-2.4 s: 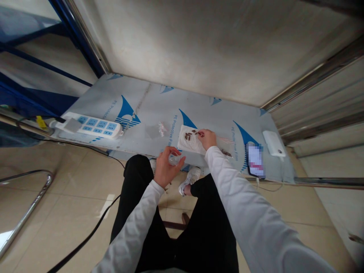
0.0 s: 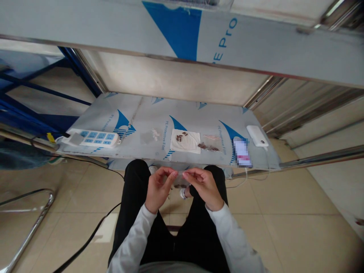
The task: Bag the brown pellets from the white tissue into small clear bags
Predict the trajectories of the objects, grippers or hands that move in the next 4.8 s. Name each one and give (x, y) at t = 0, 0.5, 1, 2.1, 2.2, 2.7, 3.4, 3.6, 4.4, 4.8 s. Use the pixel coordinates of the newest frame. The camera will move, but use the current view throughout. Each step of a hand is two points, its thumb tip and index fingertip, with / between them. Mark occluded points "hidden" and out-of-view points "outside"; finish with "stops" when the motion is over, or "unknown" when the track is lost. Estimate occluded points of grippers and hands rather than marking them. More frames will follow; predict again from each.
small clear zip bag: (180, 180) (180, 179) (182, 179) (191, 178) (189, 171) (211, 141) stops
small clear zip bag: (150, 136) (150, 136) (150, 136) (150, 136) (150, 136) (152, 135) (173, 162) (175, 166) (165, 175) (162, 174)
left hand: (176, 173)/(175, 173) (175, 173)/(174, 174) (181, 175)/(181, 175) (189, 167)/(193, 172) (188, 165)/(189, 168) (157, 135)/(153, 138) (174, 164)/(174, 165) (171, 171)/(169, 179) (173, 175)/(168, 170) (172, 172)/(167, 167)
right hand: (184, 174)/(183, 176) (185, 175)/(185, 176) (185, 175)/(185, 178) (195, 169)/(194, 172) (193, 167)/(191, 168) (216, 136)/(219, 134) (176, 162)/(174, 161) (182, 167)/(179, 166) (181, 141)/(180, 137) (180, 138)/(178, 139)

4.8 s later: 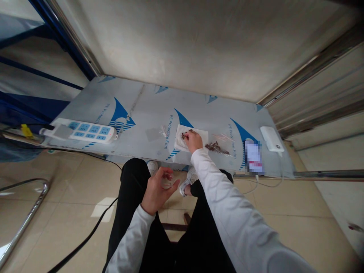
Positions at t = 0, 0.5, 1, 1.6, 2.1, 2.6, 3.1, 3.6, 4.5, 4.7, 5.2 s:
small clear zip bag: (166, 181) (179, 174) (173, 170) (166, 170) (170, 168) (182, 172) (179, 170) (166, 167) (190, 205) (192, 206) (195, 208)
pinch of brown pellets: (184, 136) (179, 172) hidden hidden hidden hidden hidden hidden hidden hidden hidden
pinch of brown pellets: hidden hidden (183, 136) (183, 137) (189, 141) (183, 170) hidden hidden hidden hidden hidden
left hand: (177, 180)/(171, 173) (183, 173)/(185, 163) (179, 171)/(176, 161) (173, 169)/(170, 162) (176, 168)/(173, 160) (186, 173)/(188, 164) (184, 171)/(182, 162) (173, 167)/(170, 159) (200, 206)/(188, 176) (190, 203)/(184, 182) (186, 198)/(185, 194)
right hand: (186, 137)/(184, 138) (182, 172)/(178, 176) (182, 147)/(181, 146) (183, 137)/(180, 136) (187, 142)/(185, 140) (186, 172)/(183, 169) (184, 151)/(183, 151) (185, 136)/(186, 138) (196, 207)/(194, 207) (201, 204)/(196, 201) (200, 197)/(196, 195)

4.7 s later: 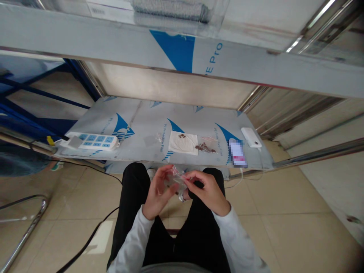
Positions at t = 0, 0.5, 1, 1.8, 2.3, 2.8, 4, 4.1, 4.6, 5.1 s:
small clear zip bag: (178, 180) (180, 182) (183, 187) (186, 187) (191, 187) (193, 181) (189, 173) (189, 172) (191, 171) (210, 144)
left hand: (178, 182)/(173, 168) (175, 178)/(174, 177) (181, 182)/(181, 180) (184, 184)/(183, 184) (190, 183)/(188, 185) (196, 175)/(194, 176) (187, 165)/(185, 168) (188, 166)/(186, 167) (190, 166)/(191, 167) (153, 142)/(144, 138)
right hand: (186, 181)/(183, 181) (185, 177)/(183, 178) (187, 181)/(187, 185) (190, 182)/(191, 184) (196, 183)/(194, 186) (198, 178)/(194, 177) (196, 168)/(196, 170) (196, 168)/(195, 171) (195, 165)/(194, 166) (217, 137)/(220, 134)

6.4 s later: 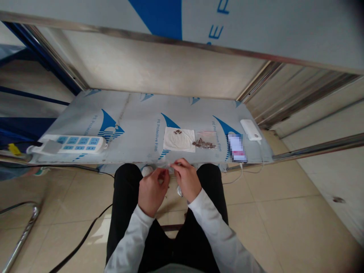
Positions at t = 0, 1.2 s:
small clear zip bag: (167, 168) (153, 170)
left hand: (168, 172)/(168, 174) (165, 171)/(161, 168)
right hand: (175, 168)/(167, 168) (180, 134)/(176, 134)

